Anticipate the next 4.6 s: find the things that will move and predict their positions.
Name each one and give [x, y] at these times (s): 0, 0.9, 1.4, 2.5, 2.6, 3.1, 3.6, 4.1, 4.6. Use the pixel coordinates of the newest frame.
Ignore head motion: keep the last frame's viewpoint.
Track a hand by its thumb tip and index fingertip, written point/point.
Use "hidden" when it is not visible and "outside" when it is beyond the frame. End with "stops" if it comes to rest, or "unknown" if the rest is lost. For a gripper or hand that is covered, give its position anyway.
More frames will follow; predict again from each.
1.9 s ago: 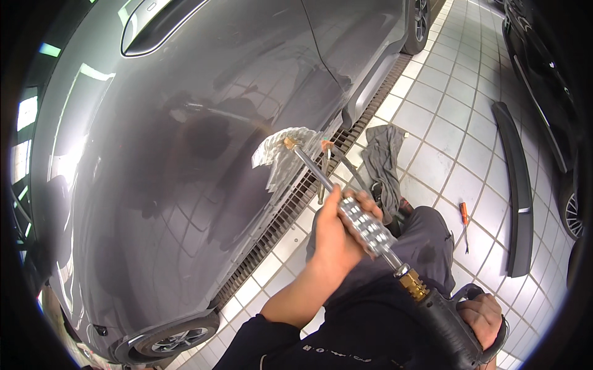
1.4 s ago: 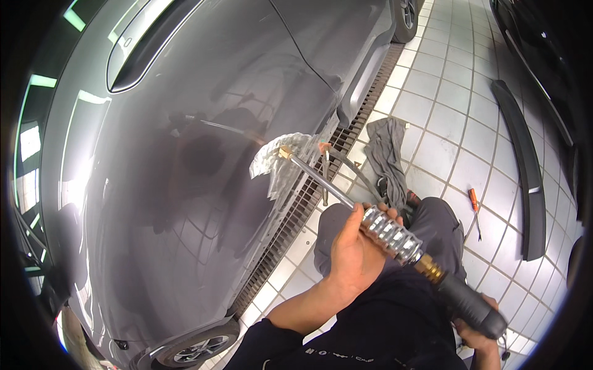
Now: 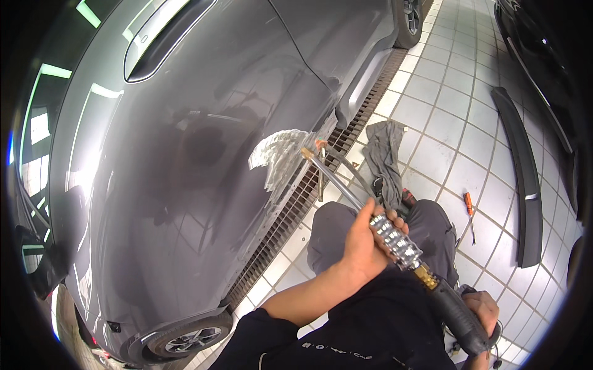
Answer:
slide hammer dent puller gun: [395, 240] [371, 223] [402, 218] [453, 229] stops
wooden-handled hammer: hidden hidden hidden [413, 282] [411, 275] [397, 225] [329, 174] [303, 157] [320, 170]
left hand: [372, 201]/[380, 215] [333, 179]/[343, 186] [369, 188]/[385, 190] [291, 235]/[292, 230] [290, 235]/[288, 228] [312, 136]/[310, 97] [280, 183]/[282, 142] [265, 209]/[261, 169] [286, 190]/[288, 157]
right hand: [457, 317]/[465, 305] [443, 316]/[454, 303] [454, 312]/[456, 295] [423, 276]/[425, 273] [420, 289]/[423, 286] [409, 248]/[415, 248] [323, 179]/[324, 184] [300, 161]/[306, 164] [314, 171]/[315, 175]

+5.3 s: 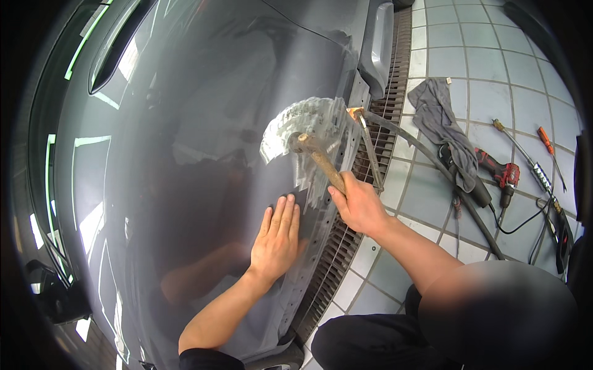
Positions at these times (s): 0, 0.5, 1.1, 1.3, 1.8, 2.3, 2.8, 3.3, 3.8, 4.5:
wooden-handled hammer: [331, 172] [326, 188] [351, 166] [364, 162] [332, 186] [335, 178] [346, 167] [358, 145] [362, 145] [358, 141]
left hand: [304, 241]/[295, 205] [303, 242]/[298, 208] [300, 224]/[274, 180] [325, 197]/[286, 155] [313, 236]/[303, 202] [313, 237]/[303, 204] [312, 239]/[304, 207] stops
right hand: [330, 190]/[341, 184] [326, 204]/[336, 195] [346, 189]/[356, 186] [350, 184]/[360, 182] [326, 206]/[339, 201] [324, 202]/[337, 196] [330, 195]/[342, 188] [342, 173]/[353, 171] stops

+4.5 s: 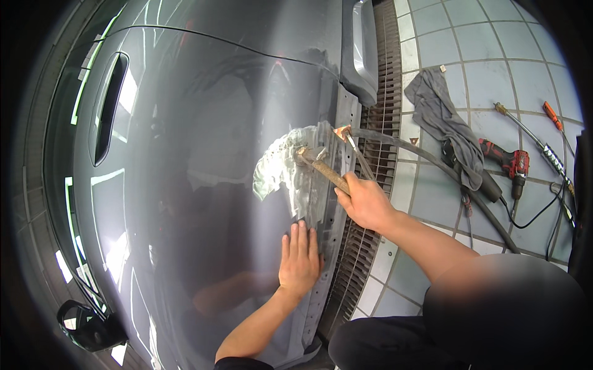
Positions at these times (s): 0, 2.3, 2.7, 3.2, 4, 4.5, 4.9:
slide hammer dent puller gun: [553, 161] [553, 155] [550, 156] [576, 165] [485, 217] [468, 212] [496, 195]
wooden-handled hammer: [333, 177] [416, 273] stops
left hand: [319, 255]/[311, 230] [496, 211]/[497, 196] [536, 168]/[531, 170] [540, 104]/[559, 133] [438, 153]/[463, 192] [397, 155]/[419, 166] [447, 152]/[468, 158]
right hand: [338, 194]/[350, 188] [569, 222]/[574, 228] [569, 237]/[569, 242] unknown

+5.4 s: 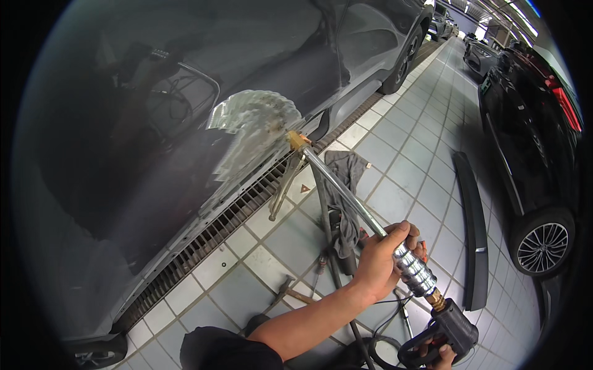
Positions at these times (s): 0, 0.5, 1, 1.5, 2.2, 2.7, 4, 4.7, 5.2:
left hand: [406, 223]/[412, 236] [394, 209]/[399, 223] [406, 225]/[416, 230] [409, 223]/[414, 237] [400, 222]/[411, 231] [396, 225]/[403, 243] [393, 220]/[398, 241] [403, 230]/[408, 247] [397, 216]/[403, 231]
right hand: [444, 344]/[433, 340] [446, 345]/[437, 339] [455, 337]/[441, 337] [444, 347]/[436, 340] [454, 338]/[437, 343] [448, 346]/[434, 350] [445, 346]/[433, 346] [444, 345]/[430, 344] [448, 342]/[431, 342]

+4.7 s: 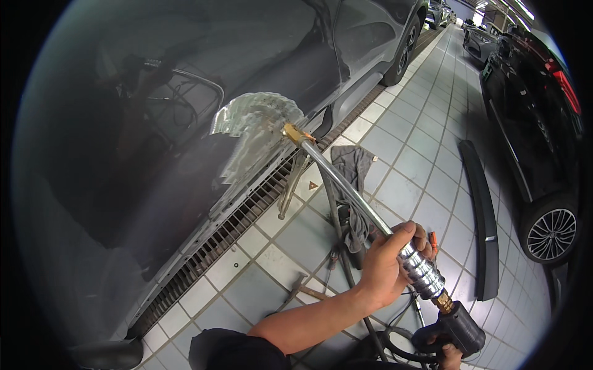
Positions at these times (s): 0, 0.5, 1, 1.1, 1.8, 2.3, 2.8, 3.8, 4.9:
slide hammer dent puller gun: [420, 270] [420, 261] [420, 257] [418, 260] [417, 264] [414, 269] [408, 273] [402, 287] [393, 284]
left hand: [410, 223]/[416, 239] [404, 209]/[410, 224] [407, 219]/[416, 225] [407, 218]/[417, 227] [396, 207]/[401, 220] [402, 222]/[410, 237] [395, 224]/[400, 239] [395, 246]/[400, 261] [383, 241]/[392, 258]
right hand: [456, 337]/[442, 336] [459, 334]/[443, 334] [462, 328]/[441, 330] [457, 331]/[440, 334] [444, 339]/[435, 336] [436, 343]/[429, 342] [433, 343]/[431, 344] [444, 341]/[438, 329] [433, 345]/[433, 328]

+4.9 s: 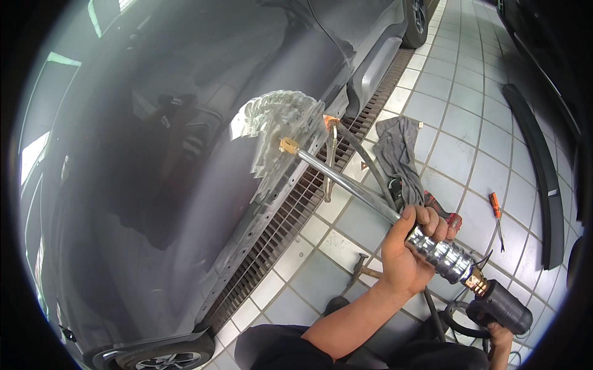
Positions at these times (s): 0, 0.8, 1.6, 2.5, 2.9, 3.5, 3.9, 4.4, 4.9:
slide hammer dent puller gun: [438, 256] [440, 240] [408, 265] [430, 269] [426, 262] [427, 265] [426, 274] [434, 265] [436, 275]
left hand: [406, 207]/[419, 224] [406, 207]/[423, 214] [368, 212]/[379, 231] [395, 223]/[406, 247] [373, 212]/[384, 229] [395, 223]/[403, 243] [390, 228]/[398, 252] [395, 231]/[412, 238] [393, 225]/[407, 252]
right hand: [486, 327]/[491, 307] [492, 318]/[480, 307] [474, 331]/[488, 315] [488, 332]/[497, 313] [484, 328]/[499, 311] [483, 332]/[492, 311] [484, 338]/[497, 318] [492, 322]/[495, 308] [484, 340]/[497, 318]

